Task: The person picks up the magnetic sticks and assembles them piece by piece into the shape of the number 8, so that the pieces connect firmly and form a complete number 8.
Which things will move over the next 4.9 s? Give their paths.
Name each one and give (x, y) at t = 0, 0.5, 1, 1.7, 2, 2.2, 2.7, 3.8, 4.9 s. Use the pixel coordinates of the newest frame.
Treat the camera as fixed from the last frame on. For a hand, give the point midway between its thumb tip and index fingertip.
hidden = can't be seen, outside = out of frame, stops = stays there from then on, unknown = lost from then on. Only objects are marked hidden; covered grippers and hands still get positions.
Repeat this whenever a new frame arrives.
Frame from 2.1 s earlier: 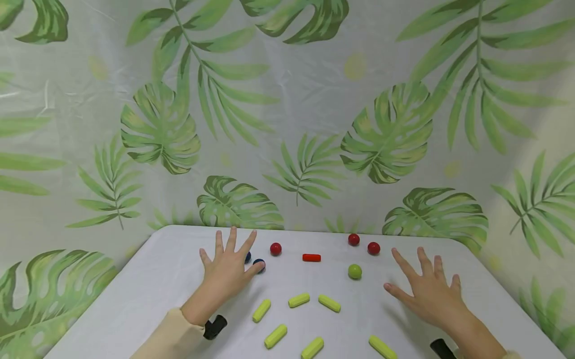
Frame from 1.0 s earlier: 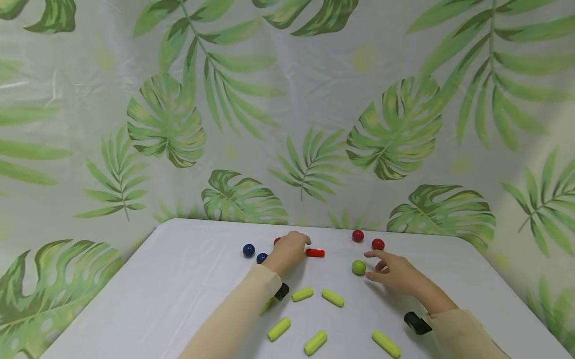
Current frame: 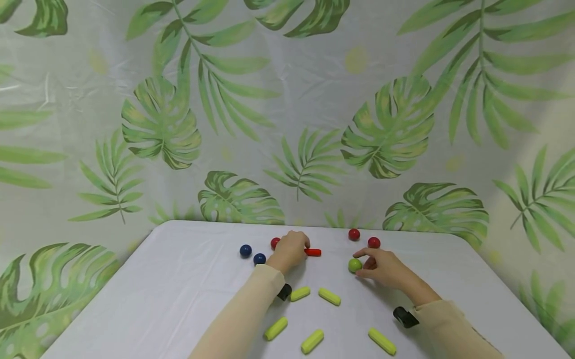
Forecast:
red magnetic stick: (313, 252) (313, 253) (314, 252) (319, 253) (323, 253) stops
green magnetic ball: (355, 265) (354, 265) (354, 263) (346, 257) (341, 254) stops
left hand: (311, 251) (312, 252) (313, 252) (317, 253) (321, 253) (322, 252) (323, 252) (322, 251) (290, 235)
right hand: (358, 265) (355, 265) (356, 262) (348, 257) (344, 255) stops

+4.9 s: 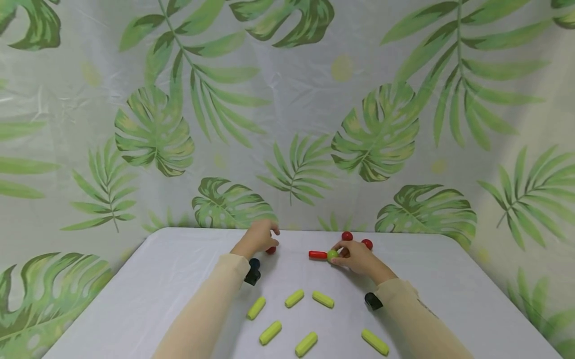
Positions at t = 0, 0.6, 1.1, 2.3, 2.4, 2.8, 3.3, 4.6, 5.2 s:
red magnetic ball: (270, 249) (271, 248) (271, 248) (270, 247) (270, 247) (272, 247) (281, 248) (301, 254) (302, 254)
left hand: (284, 239) (278, 246) (277, 247) (277, 247) (278, 247) (279, 248) (288, 248) (309, 254) (310, 254)

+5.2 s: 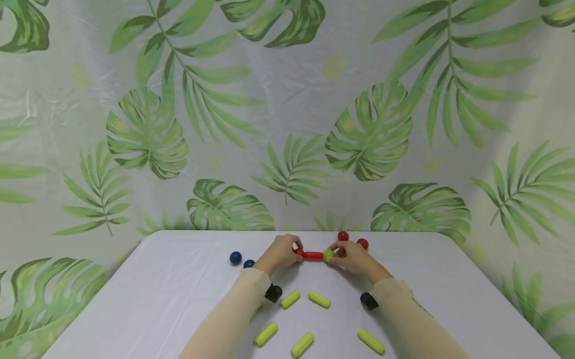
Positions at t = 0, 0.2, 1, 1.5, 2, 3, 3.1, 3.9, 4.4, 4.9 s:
left hand: (306, 255) (306, 254) (306, 253) (306, 252) (305, 252) (292, 253) (288, 258) (258, 299) (262, 309) (262, 310)
right hand: (331, 256) (331, 256) (330, 255) (330, 254) (329, 254) (322, 253) (319, 252) (305, 252) stops

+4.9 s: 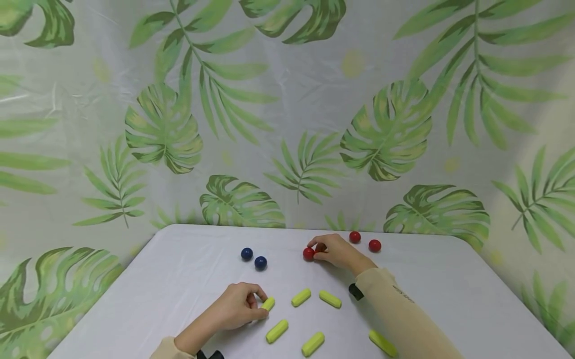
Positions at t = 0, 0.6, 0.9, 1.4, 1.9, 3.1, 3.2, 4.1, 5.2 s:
yellow-green magnetic stick: (267, 306) (267, 305) (271, 300) (293, 276) (304, 266) (307, 264) stops
left hand: (274, 307) (273, 307) (275, 301) (298, 277) (307, 268) (311, 264) (311, 264) (312, 262) (307, 257)

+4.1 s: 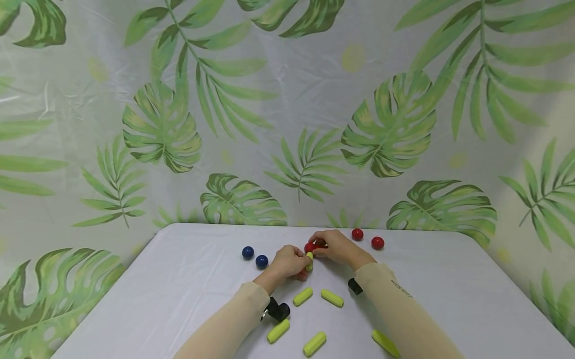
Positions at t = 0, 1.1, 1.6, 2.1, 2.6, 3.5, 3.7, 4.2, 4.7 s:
left hand: (313, 261) (308, 256) (285, 247) (269, 254) (269, 259) (270, 262) (271, 262) (271, 262) (278, 262)

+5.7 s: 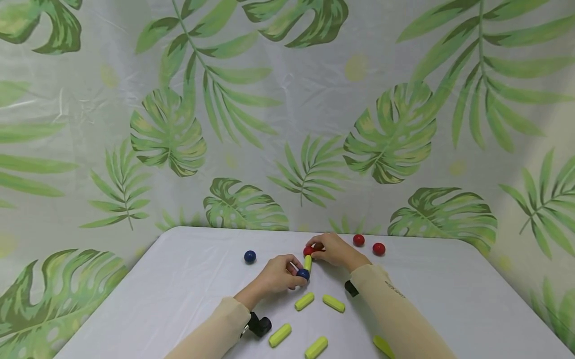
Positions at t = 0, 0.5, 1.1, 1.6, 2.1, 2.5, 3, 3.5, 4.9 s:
right hand: (313, 251) (313, 252) (312, 251) (314, 247) (328, 252) (329, 253) (330, 251) (336, 256) (334, 303)

